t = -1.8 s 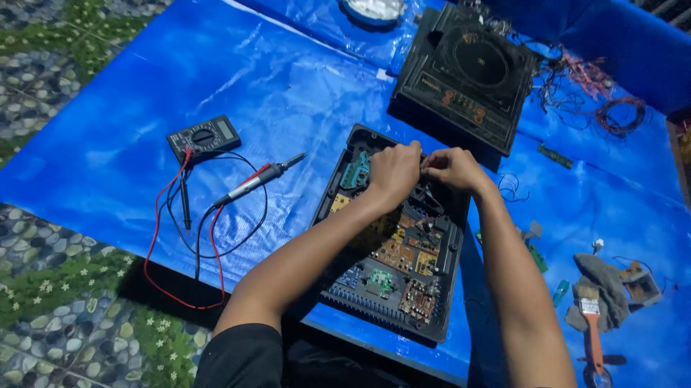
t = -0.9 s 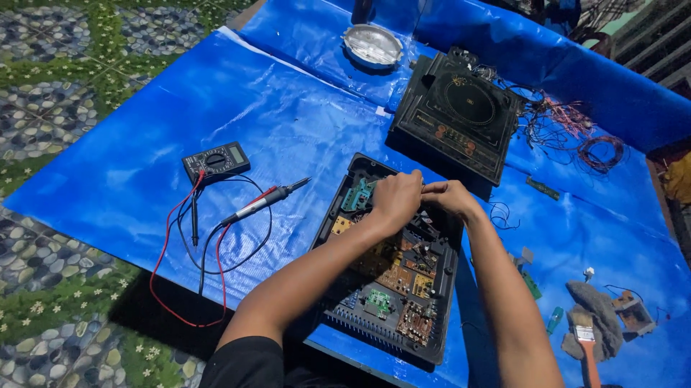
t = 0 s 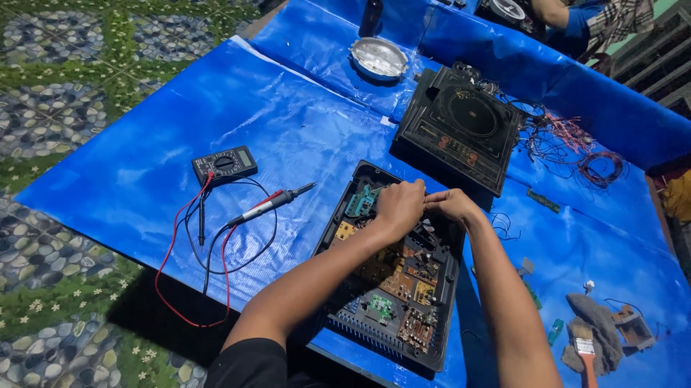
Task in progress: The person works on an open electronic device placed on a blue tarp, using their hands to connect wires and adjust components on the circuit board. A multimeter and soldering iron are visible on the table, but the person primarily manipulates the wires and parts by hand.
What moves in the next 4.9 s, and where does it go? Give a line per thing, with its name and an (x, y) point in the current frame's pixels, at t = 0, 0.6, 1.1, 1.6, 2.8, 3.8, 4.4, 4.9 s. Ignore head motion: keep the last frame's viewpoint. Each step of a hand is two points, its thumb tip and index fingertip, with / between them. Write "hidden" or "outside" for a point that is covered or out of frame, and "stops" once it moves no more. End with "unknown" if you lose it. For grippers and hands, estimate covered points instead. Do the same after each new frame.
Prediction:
left hand: (422, 190)/(416, 191) (425, 190)/(416, 191) (422, 200)/(417, 192) (423, 196)/(414, 193) (412, 195)/(409, 199) (406, 192)/(403, 205) (404, 200)/(406, 204) (404, 198)/(404, 200)
right hand: (425, 208)/(424, 200) (426, 207)/(425, 203) (427, 208)/(424, 202) (424, 211)/(424, 206) (421, 214)/(420, 207) (416, 217)/(414, 209) (415, 220)/(413, 212) (397, 241)/(395, 236)

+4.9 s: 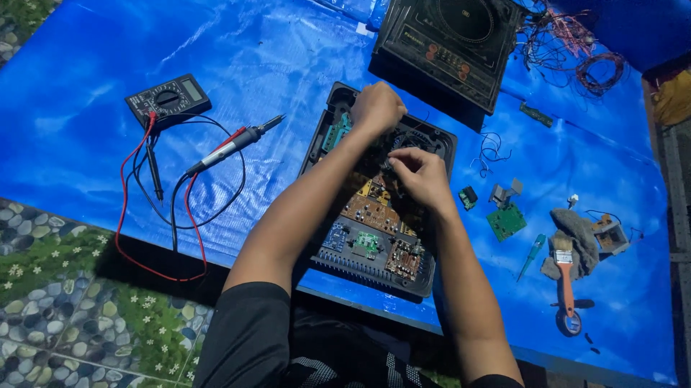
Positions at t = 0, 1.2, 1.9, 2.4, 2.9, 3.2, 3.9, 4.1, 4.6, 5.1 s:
left hand: (401, 111)/(400, 113) (395, 109)/(388, 126) (361, 171)/(365, 161) (353, 180)/(358, 166) (355, 181)/(359, 171) (354, 182)/(359, 170) (353, 181)/(354, 174) (353, 181)/(356, 163) (355, 178)/(363, 164) (357, 179)/(365, 165)
right hand: (393, 162)/(391, 156) (405, 136)/(406, 116) (402, 148)/(402, 142) (402, 152)/(401, 147) (403, 156)/(402, 146) (403, 157)/(403, 133) (388, 144)/(388, 141) (389, 146)/(387, 141) (394, 147)/(384, 141) (395, 144)/(388, 147)

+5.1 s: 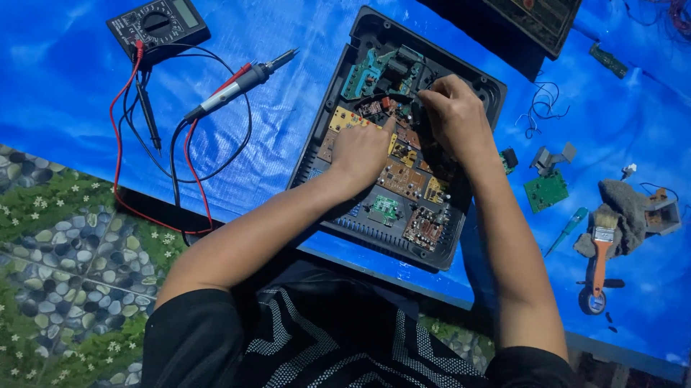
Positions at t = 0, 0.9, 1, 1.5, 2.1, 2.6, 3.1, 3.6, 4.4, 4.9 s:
left hand: (377, 138)/(388, 120) (386, 154)/(387, 106) (375, 143)/(387, 106) (383, 139)/(387, 104) (378, 140)/(387, 106) (378, 140)/(386, 105) (386, 135)/(386, 104) (377, 136)/(371, 106) (278, 170)/(273, 149) (283, 188)/(285, 173)
right hand: (430, 98)/(421, 101) (431, 105)/(422, 99) (429, 107)/(421, 99) (424, 107)/(418, 102) (425, 108)/(420, 104) (419, 112)/(410, 106) (408, 123)/(409, 107) (410, 119)/(409, 107) (405, 117)/(407, 106) (430, 130)/(437, 106)

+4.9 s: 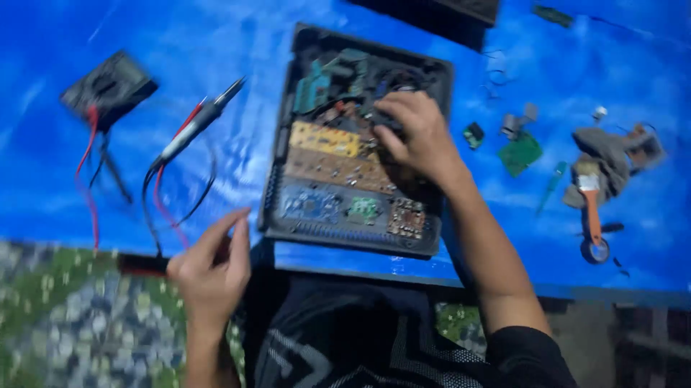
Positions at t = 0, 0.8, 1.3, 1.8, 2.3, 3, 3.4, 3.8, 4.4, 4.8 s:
left hand: (239, 225)/(237, 210) (412, 291)/(395, 303) (397, 287)/(384, 299) (389, 289)/(377, 300) (363, 272)/(369, 269) (376, 250)/(385, 242) (374, 263)/(380, 257) (371, 262)/(378, 253) (355, 252)/(362, 247) (358, 252)/(367, 245)
right hand: (381, 130)/(380, 106) (499, 83)/(502, 68) (488, 64)/(488, 62) (480, 73)/(482, 78) (510, 58)/(514, 53) (438, 173)/(438, 141) (500, 93)/(499, 76) (513, 84)/(511, 65) (511, 72)/(514, 57) (516, 75)/(523, 45)

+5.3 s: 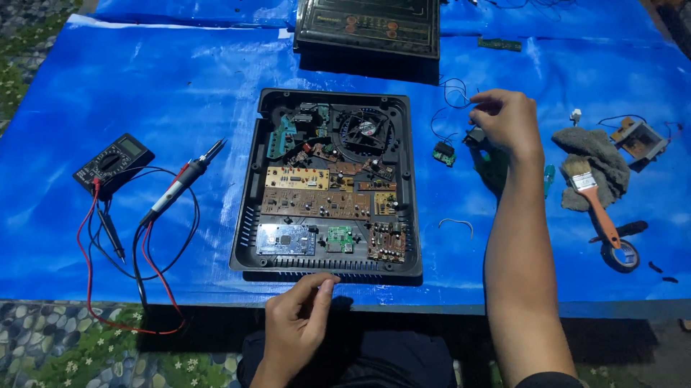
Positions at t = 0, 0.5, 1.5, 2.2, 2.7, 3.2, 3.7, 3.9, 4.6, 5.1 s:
short white wire: (471, 105) (369, 167) (327, 275) (346, 283) (358, 291) (382, 233) (334, 284) (333, 286) (334, 271) (332, 192)
left hand: (330, 286)/(338, 282) (336, 278)/(324, 240) (321, 284)/(329, 295) (328, 290)/(334, 313) (341, 302)/(342, 326) (328, 305)/(330, 328) (324, 291)/(336, 288) (324, 296)/(336, 306) (322, 286)/(322, 268) (316, 199)/(318, 190)
right hand: (475, 117)/(475, 100) (395, 178)/(375, 159) (336, 272)/(323, 268) (372, 267)/(363, 268) (375, 270)/(368, 271) (401, 220)/(391, 216) (345, 267)/(338, 259) (341, 271)/(335, 264) (345, 263)/(341, 257) (351, 192)/(340, 187)

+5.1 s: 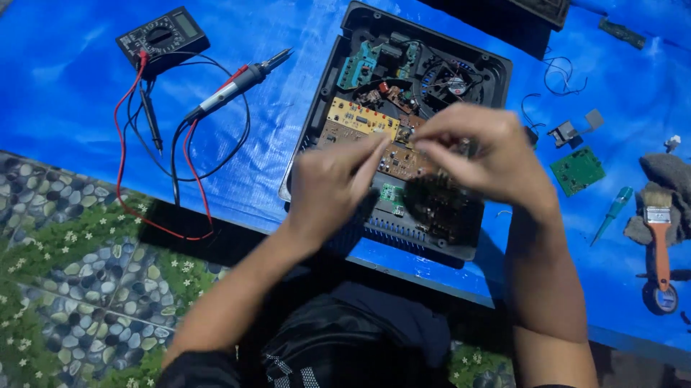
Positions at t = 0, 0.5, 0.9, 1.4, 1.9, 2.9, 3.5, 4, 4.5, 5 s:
short white wire: (402, 141) (411, 59) (406, 80) (397, 84) (395, 87) (398, 71) (392, 72) (391, 76) (378, 95) (386, 102)
left hand: (383, 146)/(389, 135) (395, 64)/(399, 56) (393, 84)/(393, 80) (383, 85)/(389, 79) (384, 90)/(383, 84) (360, 62)/(362, 61) (407, 112)/(404, 99) (390, 123)/(394, 120) (386, 113)/(389, 94) (393, 120)/(391, 125)
right hand: (426, 148)/(416, 138) (425, 77)/(425, 62) (416, 84)/(416, 73) (409, 94)/(403, 88) (408, 93)/(408, 88) (425, 78)/(422, 76) (410, 96)/(409, 90) (404, 104)/(403, 104) (395, 133)/(387, 130) (401, 119)/(390, 103)

